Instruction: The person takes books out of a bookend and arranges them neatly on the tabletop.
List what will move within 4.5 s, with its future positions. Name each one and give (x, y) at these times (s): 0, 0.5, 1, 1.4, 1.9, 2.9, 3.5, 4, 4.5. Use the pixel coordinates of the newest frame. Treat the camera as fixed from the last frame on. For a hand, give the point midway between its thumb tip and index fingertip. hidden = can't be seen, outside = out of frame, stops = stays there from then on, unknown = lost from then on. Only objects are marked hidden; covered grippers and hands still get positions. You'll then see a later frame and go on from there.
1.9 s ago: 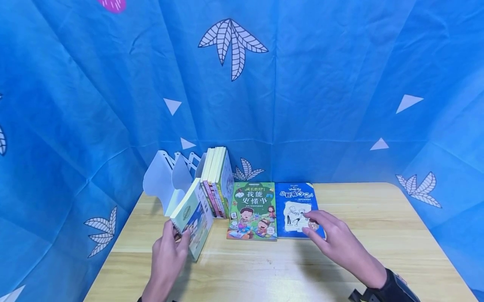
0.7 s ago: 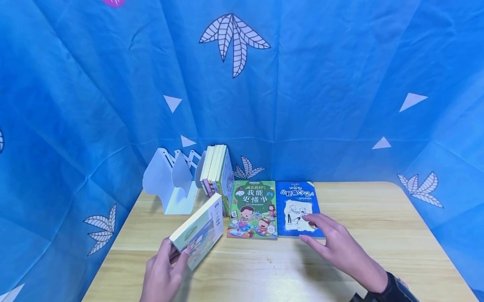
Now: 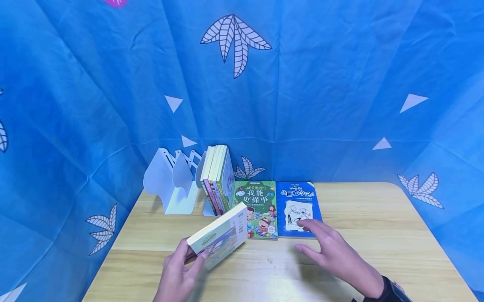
pale green and white book: (221, 237) (246, 246) (263, 252) (269, 254) (270, 256) (279, 253) (292, 239) (312, 224) (333, 220)
left hand: (201, 248) (223, 256) (240, 260) (245, 263) (247, 260) (244, 251) (220, 224) (199, 208) (188, 196)
right hand: (291, 235) (284, 241) (281, 249) (280, 248) (284, 252) (292, 246) (307, 234) (328, 221) (347, 214)

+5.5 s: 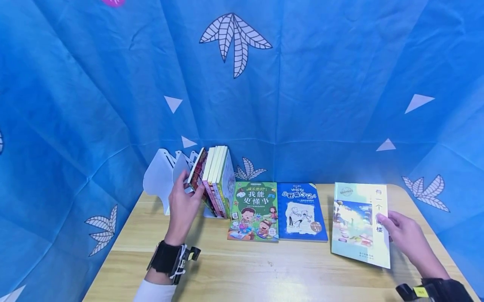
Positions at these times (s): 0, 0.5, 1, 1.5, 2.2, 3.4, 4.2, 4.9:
pale green and white book: (361, 224) (356, 225) (351, 218) (346, 213) stops
dark red Sherlock Holmes book: (199, 179) (201, 178) (201, 178) (202, 179) (201, 179) (202, 186) (201, 194) (203, 197)
left hand: (188, 178) (191, 178) (192, 178) (193, 178) (192, 179) (190, 183) (189, 188) (191, 191)
right hand: (377, 212) (371, 213) (365, 210) (359, 206) (353, 206) (353, 206) (350, 203) (332, 199)

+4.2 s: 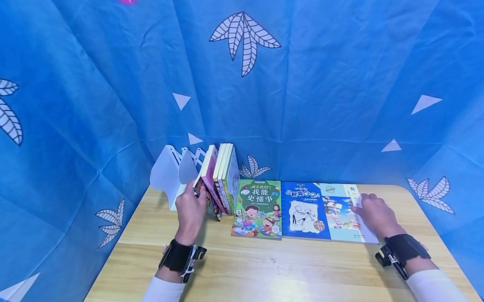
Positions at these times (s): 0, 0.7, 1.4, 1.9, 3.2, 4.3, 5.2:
dark red Sherlock Holmes book: (207, 190) (209, 193) (208, 198) (207, 200) (206, 208) (204, 220) (211, 228)
left hand: (195, 184) (197, 187) (194, 193) (193, 196) (189, 208) (185, 225) (190, 236)
right hand: (354, 203) (336, 199) (314, 205) (310, 208) (302, 215) (297, 218) (293, 220)

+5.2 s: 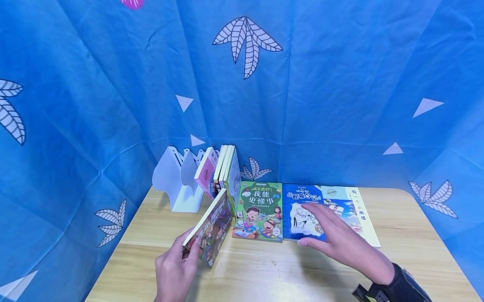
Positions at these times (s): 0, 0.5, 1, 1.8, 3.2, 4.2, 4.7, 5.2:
dark red Sherlock Holmes book: (213, 229) (220, 231) (236, 238) (267, 251) (283, 255) (315, 231) (347, 214) (375, 204)
left hand: (192, 237) (199, 239) (213, 244) (244, 253) (256, 247) (210, 204) (190, 190) (190, 183)
right hand: (294, 222) (292, 225) (290, 228) (285, 232) (296, 247) (325, 224) (356, 213) (387, 205)

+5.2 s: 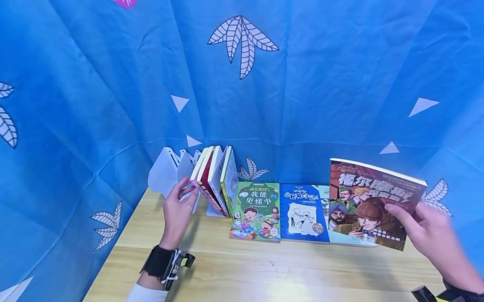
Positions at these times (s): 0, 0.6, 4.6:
dark red Sherlock Holmes book: (372, 204) (396, 200) (388, 213)
left hand: (186, 184) (191, 180) (197, 183)
right hand: (385, 205) (409, 202) (401, 213)

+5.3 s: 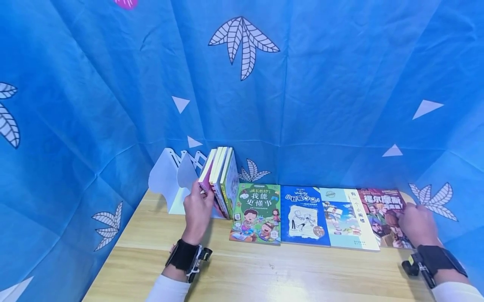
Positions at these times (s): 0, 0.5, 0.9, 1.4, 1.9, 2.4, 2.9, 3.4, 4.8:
pink book: (208, 181) (208, 182) (208, 185) (209, 189) (209, 197) (209, 203) (207, 210) (204, 217) (211, 228)
left hand: (202, 184) (203, 185) (202, 188) (201, 195) (199, 199) (197, 205) (194, 212) (189, 220) (189, 228)
right hand: (402, 215) (396, 209) (380, 208) (365, 207) (354, 209) (344, 210) (338, 212) (335, 215) (332, 220)

